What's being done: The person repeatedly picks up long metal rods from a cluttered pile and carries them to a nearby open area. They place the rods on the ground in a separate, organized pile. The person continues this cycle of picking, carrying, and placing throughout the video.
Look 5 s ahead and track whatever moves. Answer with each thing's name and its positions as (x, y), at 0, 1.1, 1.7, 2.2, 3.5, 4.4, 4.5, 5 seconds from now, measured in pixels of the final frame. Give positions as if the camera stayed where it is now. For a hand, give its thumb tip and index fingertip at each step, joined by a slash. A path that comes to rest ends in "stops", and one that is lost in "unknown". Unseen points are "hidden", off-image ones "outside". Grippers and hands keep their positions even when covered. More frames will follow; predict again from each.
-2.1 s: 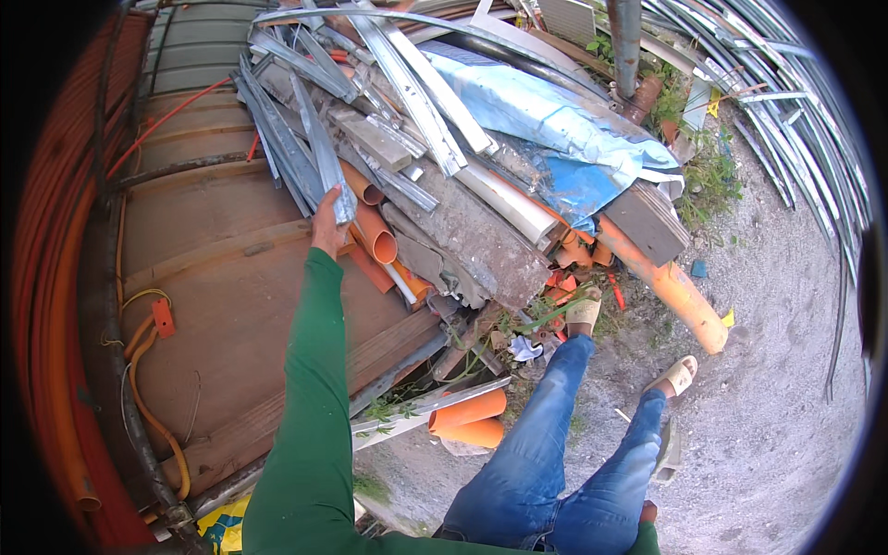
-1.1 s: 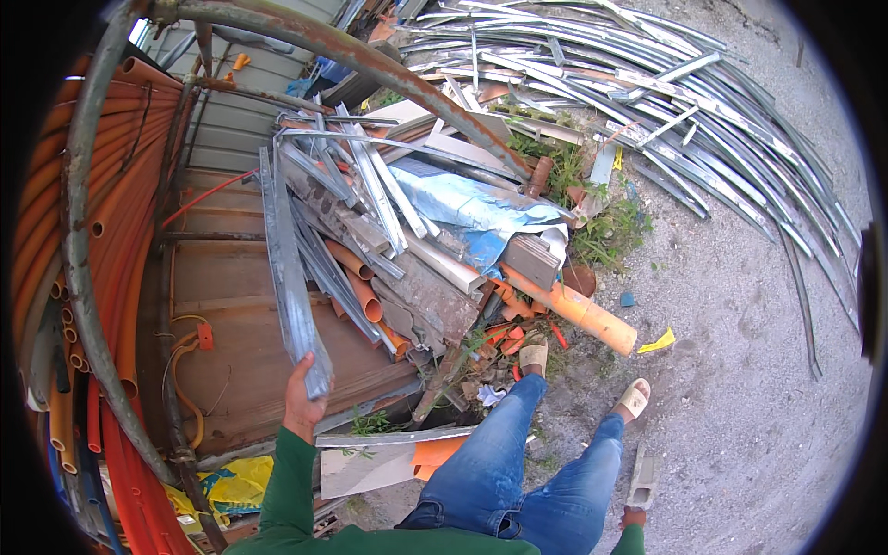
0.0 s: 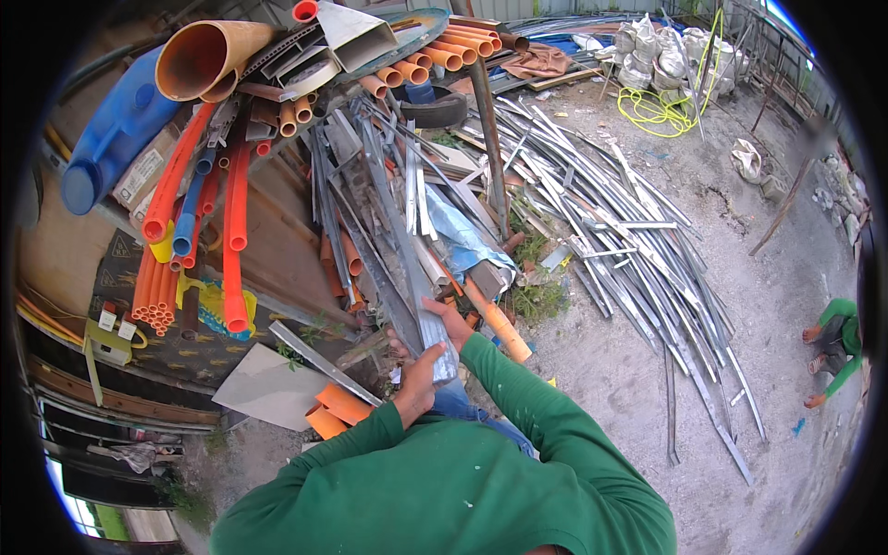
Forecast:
long galvanized metal channels: (398, 247) (432, 291) (512, 369) (584, 437) (783, 399) (802, 421) (805, 424) (785, 421)
left hand: (444, 348)/(446, 348) (392, 262)/(425, 266) (469, 301)/(483, 313) (500, 327)/(516, 332) (718, 357)/(712, 352) (761, 424)/(755, 405) (733, 434)/(738, 413) (698, 444)/(720, 378)
right hand: (426, 299)/(399, 315) (496, 416)/(500, 408) (573, 478)/(576, 454) (680, 509)/(689, 462) (828, 421)/(831, 405) unknown

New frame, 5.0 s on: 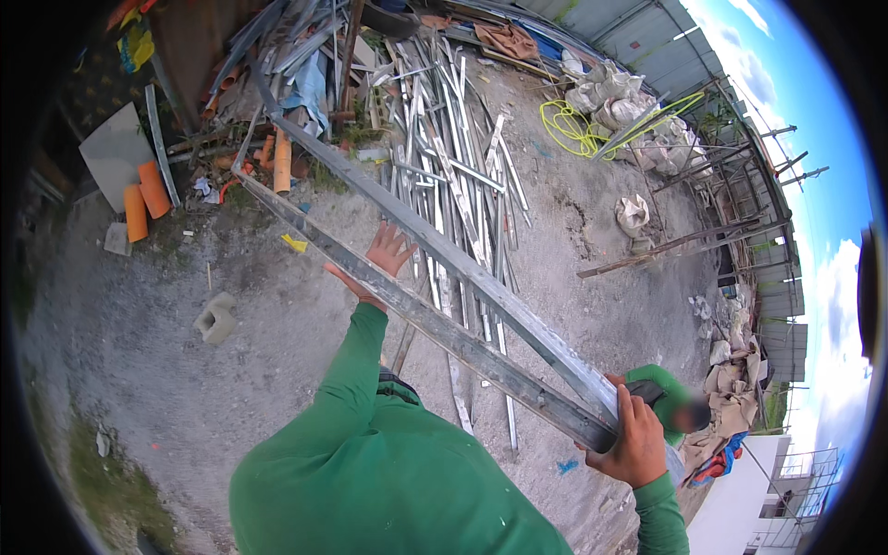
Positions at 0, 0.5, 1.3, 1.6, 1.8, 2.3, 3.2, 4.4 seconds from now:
long galvanized metal channels: (437, 298) (395, 287) (382, 335) (373, 361) (371, 369) (353, 440) outside (449, 330)
left hand: (321, 265)/(384, 221) (287, 234)/(360, 203) (346, 345)/(395, 319) (386, 431)/(416, 384) (390, 468)/(418, 419) outside/(409, 546) outside (450, 518)/(445, 511)
right hand: (598, 452)/(628, 385) (575, 459)/(600, 400) (535, 529)/(564, 504) (522, 549)/(550, 534) outside outside outside outside

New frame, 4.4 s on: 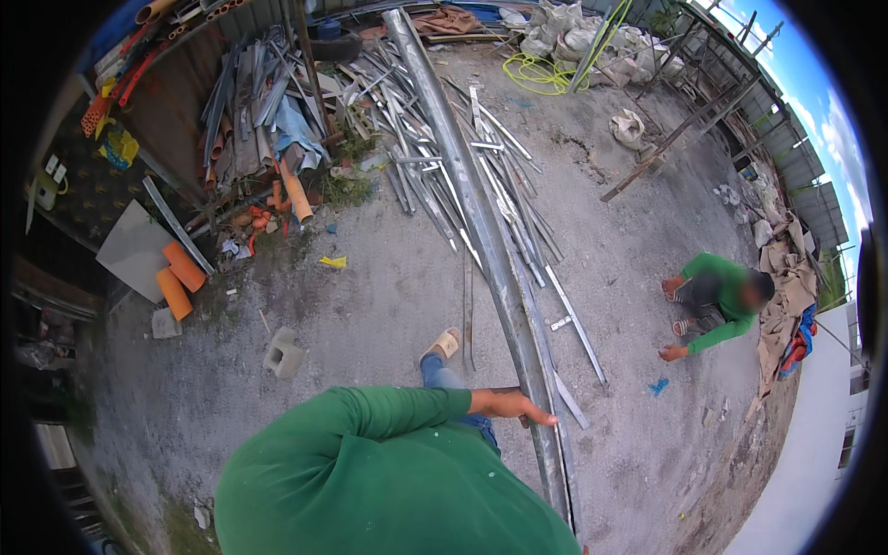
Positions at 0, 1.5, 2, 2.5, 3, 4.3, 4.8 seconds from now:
long galvanized metal channels: (504, 277) (494, 170) (495, 190) (487, 200) stops
left hand: (555, 420)/(550, 424) (378, 218)/(367, 230) (347, 226)/(341, 238) (348, 278)/(337, 285) (367, 330)/(354, 334) (424, 436)/(408, 427) (392, 475)/(384, 475)
right hand: (542, 545)/(568, 532) (559, 170)/(565, 146) (556, 192)/(556, 169) (534, 257)/(544, 256) (506, 341)/(511, 346) (538, 503)/(535, 505) (530, 482)/(529, 482)

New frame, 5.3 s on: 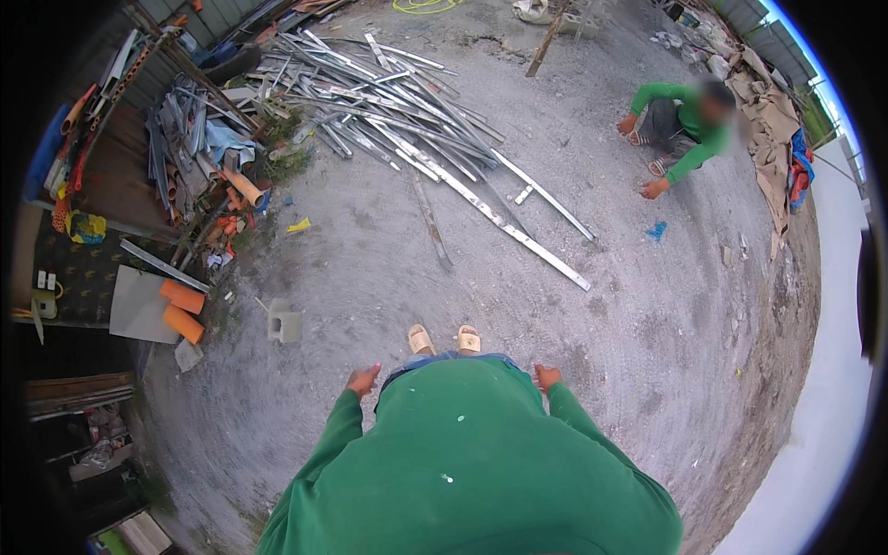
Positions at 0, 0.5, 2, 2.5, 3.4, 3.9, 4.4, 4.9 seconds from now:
left hand: (378, 366)/(376, 371) (381, 361)/(378, 369) (378, 420)/(387, 432) (324, 395)/(334, 403) (252, 307)/(260, 319) (228, 331)/(238, 347) (175, 270)/(182, 286) (181, 266)/(184, 283)
right hand: (533, 364)/(533, 370) (527, 355)/(525, 363) (507, 293)/(511, 302) (433, 278)/(443, 287) (358, 195)/(364, 208) (326, 234)/(335, 244) (296, 228)/(302, 236) (267, 210)/(273, 216)

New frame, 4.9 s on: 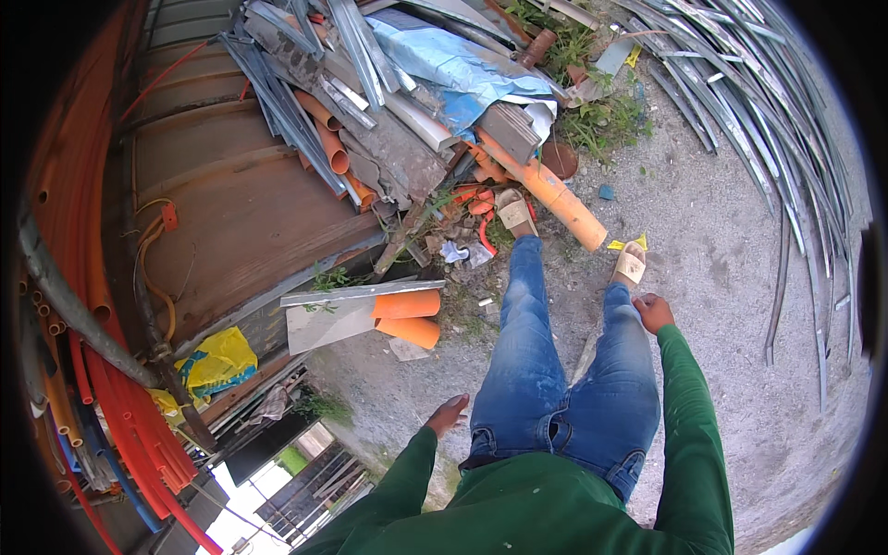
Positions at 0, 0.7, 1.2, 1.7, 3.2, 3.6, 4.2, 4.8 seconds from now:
bundle of short silver metal strips: (350, 101) (350, 101) (350, 101) (350, 101) (365, 112) (372, 104) (338, 163) (359, 206)
short grey board: (343, 69) (343, 69) (336, 72) (342, 62) (370, 68) (370, 68) (370, 68) (344, 69)
left hand: (467, 396)/(466, 397) (398, 188)/(397, 192) (365, 80)/(353, 89) (366, 65)/(369, 73) (364, 96)/(365, 103) (370, 87)/(360, 99) (346, 176)/(354, 167) (375, 222)/(378, 216)
right hand: (634, 298)/(639, 301) (460, 93)/(455, 52) (456, 96)/(458, 55) (455, 97)/(459, 56) (454, 98)/(459, 57) (456, 97)/(460, 56) (463, 98)/(465, 55) (361, 86)/(362, 69)

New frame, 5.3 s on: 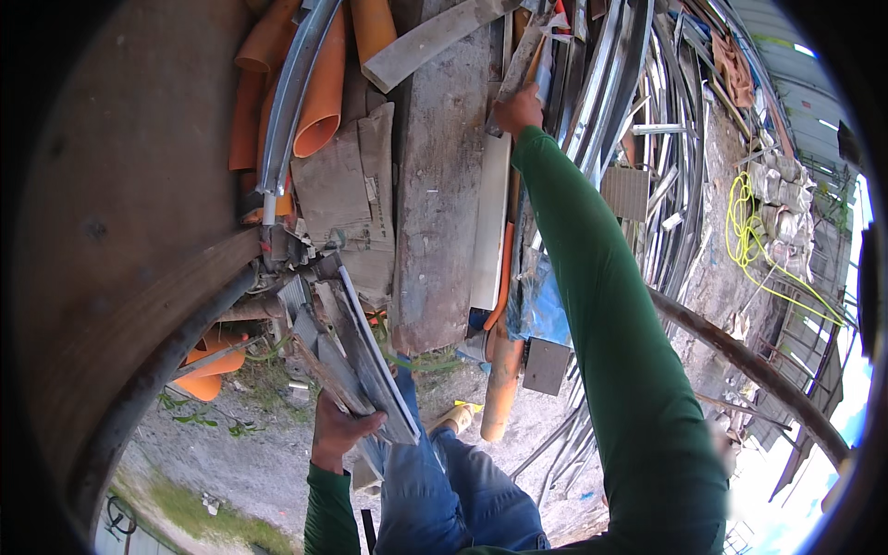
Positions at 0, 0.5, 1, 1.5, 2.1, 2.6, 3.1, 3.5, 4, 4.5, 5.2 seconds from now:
bundle of short silver metal strips: (354, 361) (388, 275) (429, 277) (397, 295) (340, 301) (296, 363) (320, 375) (428, 419) (563, 512) (622, 545) (665, 529)
rusty metal strip: (520, 67) (545, 157) (464, 188) (398, 221) (305, 225) (267, 330) (279, 331) (446, 361) (606, 486) (659, 529) (690, 518)
short galvanized metal channel: hidden (542, 89) (542, 89) (542, 89) (542, 89) (541, 160) (543, 250) (509, 443) (466, 527) (412, 551) outside
left hand: (383, 418)/(366, 379) (412, 339)/(400, 305) (452, 331)/(440, 285) (419, 304)/(418, 265) (383, 333)/(364, 286) (349, 416)/(322, 363) (359, 420)/(329, 367) (429, 429)/(415, 390) (556, 519)/(553, 481) (631, 540)/(635, 520) (669, 526)/(672, 512)
right hand: (502, 98)/(522, 98) (542, 214)/(529, 211) (468, 327)/(482, 284) (438, 370)/(466, 289) (491, 175)/(489, 156) (541, 100)/(556, 96) (530, 319)/(533, 287) (516, 478)/(517, 464) (452, 532)/(453, 527) (392, 554)/(388, 552) outside

